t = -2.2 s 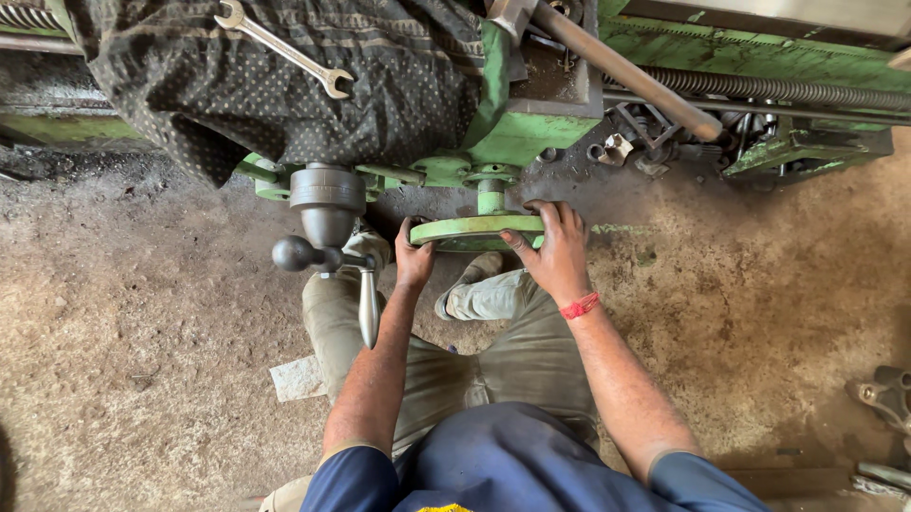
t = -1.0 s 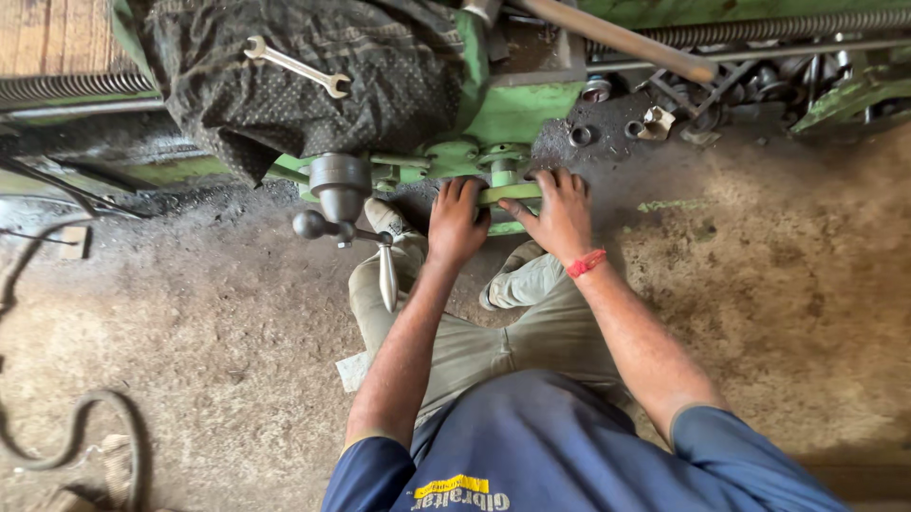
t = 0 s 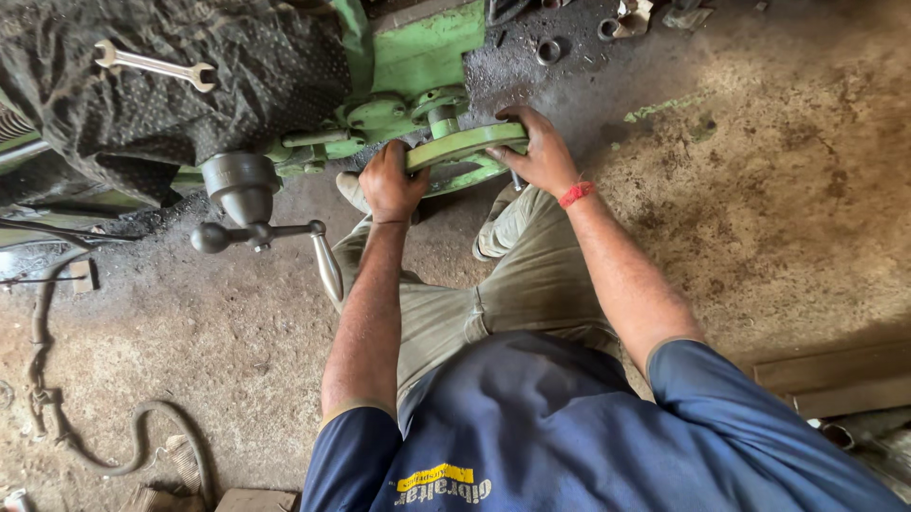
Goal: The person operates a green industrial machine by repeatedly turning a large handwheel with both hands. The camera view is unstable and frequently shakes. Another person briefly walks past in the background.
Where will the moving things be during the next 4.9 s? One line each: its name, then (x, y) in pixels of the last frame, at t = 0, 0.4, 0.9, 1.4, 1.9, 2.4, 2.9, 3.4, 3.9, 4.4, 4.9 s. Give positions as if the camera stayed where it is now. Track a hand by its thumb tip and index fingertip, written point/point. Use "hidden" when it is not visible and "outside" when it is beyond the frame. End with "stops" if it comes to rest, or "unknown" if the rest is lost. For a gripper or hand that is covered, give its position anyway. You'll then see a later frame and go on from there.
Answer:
left hand: (423, 159)/(405, 153) (423, 166)/(405, 151) (419, 165)/(402, 154) (417, 163)/(402, 157) (418, 165)/(401, 155) (418, 165)/(396, 153) (416, 164)/(400, 155) (415, 156)/(397, 156) (413, 156)/(396, 156) (411, 144)/(394, 154) (404, 170)/(391, 135)
right hand: (491, 151)/(502, 115) (511, 142)/(513, 120) (517, 142)/(514, 117) (517, 142)/(514, 119) (517, 138)/(514, 120) stops

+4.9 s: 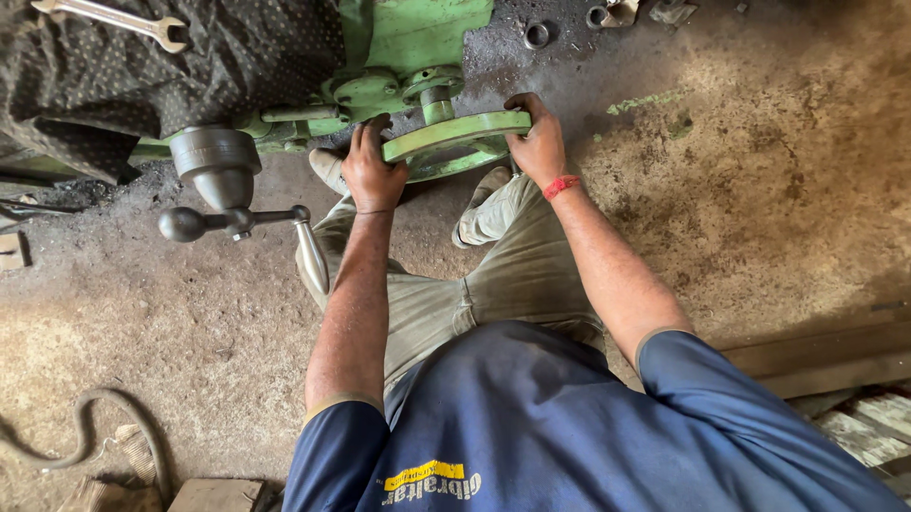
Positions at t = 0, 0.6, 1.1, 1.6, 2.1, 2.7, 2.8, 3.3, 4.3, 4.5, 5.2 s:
large green handwheel: (455, 142) (455, 144) (453, 145) (445, 146) (442, 148) (442, 141) (438, 141) (437, 145) (454, 141) stops
left hand: (394, 155)/(383, 118) (394, 157)/(383, 136) (390, 156)/(380, 138) (389, 157)/(377, 140) (381, 158)/(371, 140) (407, 170)/(365, 127) (426, 164)/(398, 117) (459, 149)/(420, 114) (456, 145)/(415, 127) (455, 145)/(414, 126) (448, 139)/(416, 129)
right hand: (511, 124)/(510, 105) (510, 124)/(510, 105) (506, 127)/(507, 105) (494, 130)/(490, 102) (496, 128)/(491, 100) (497, 120)/(491, 94) (497, 120)/(491, 93) (499, 125)/(488, 97) (511, 126)/(504, 102) (511, 125)/(503, 99) (513, 126)/(510, 104)

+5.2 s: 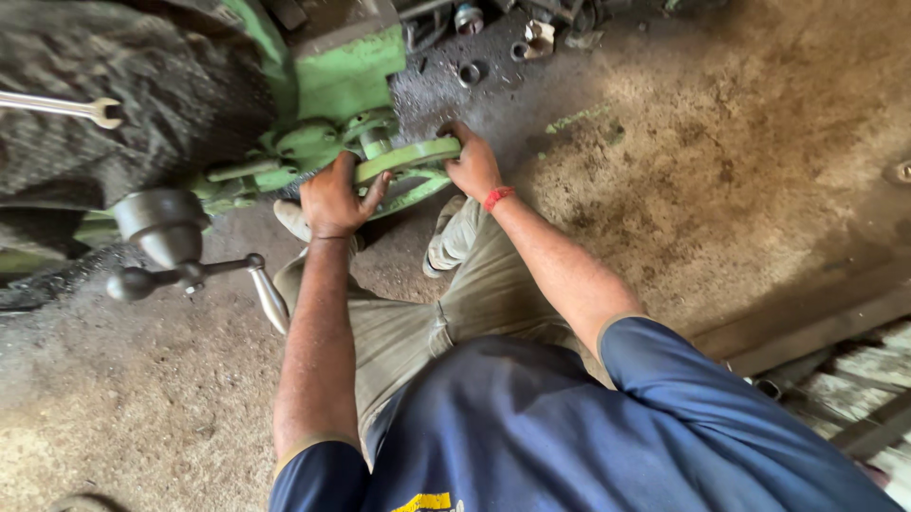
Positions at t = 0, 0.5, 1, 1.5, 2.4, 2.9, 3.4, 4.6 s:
large green handwheel: (397, 171) (394, 169) (394, 176) (373, 185) (358, 194) (374, 206) (381, 199) (378, 179)
left hand: (387, 171)/(355, 166) (371, 170)/(344, 169) (350, 185)/(322, 173) (337, 196)/(310, 193) (330, 205)/(304, 200) (339, 224)/(314, 215) (343, 209)/(315, 210) (358, 191)/(333, 172)
right hand: (449, 152)/(442, 133) (442, 157)/(441, 132) (430, 158)/(432, 141) (414, 160)/(426, 147) (398, 167)/(390, 142) (420, 173)/(420, 161) (416, 168)/(417, 146) (418, 162)/(410, 131)

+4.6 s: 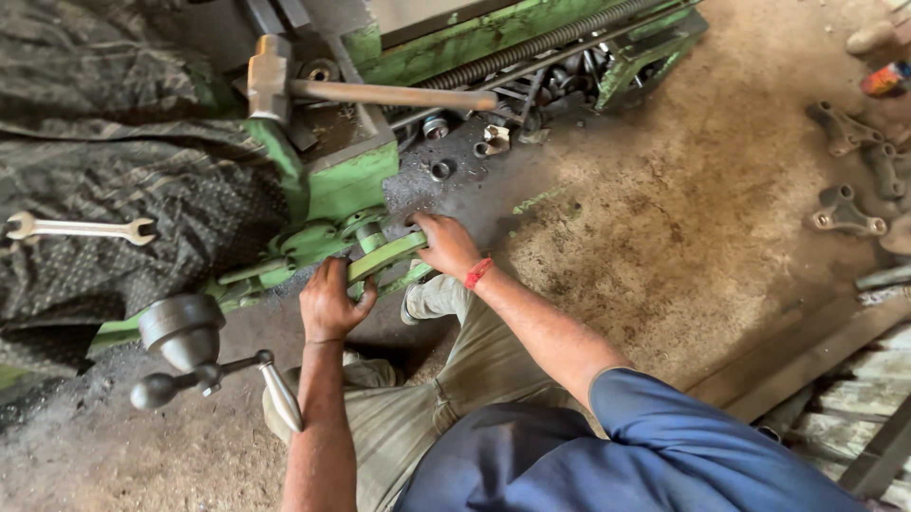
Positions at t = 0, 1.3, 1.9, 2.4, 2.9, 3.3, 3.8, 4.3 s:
left hand: (370, 277)/(347, 262) (345, 266)/(336, 263) (345, 260)/(332, 273) (346, 262)/(332, 273) (346, 265)/(333, 276) (345, 265)/(332, 278) stops

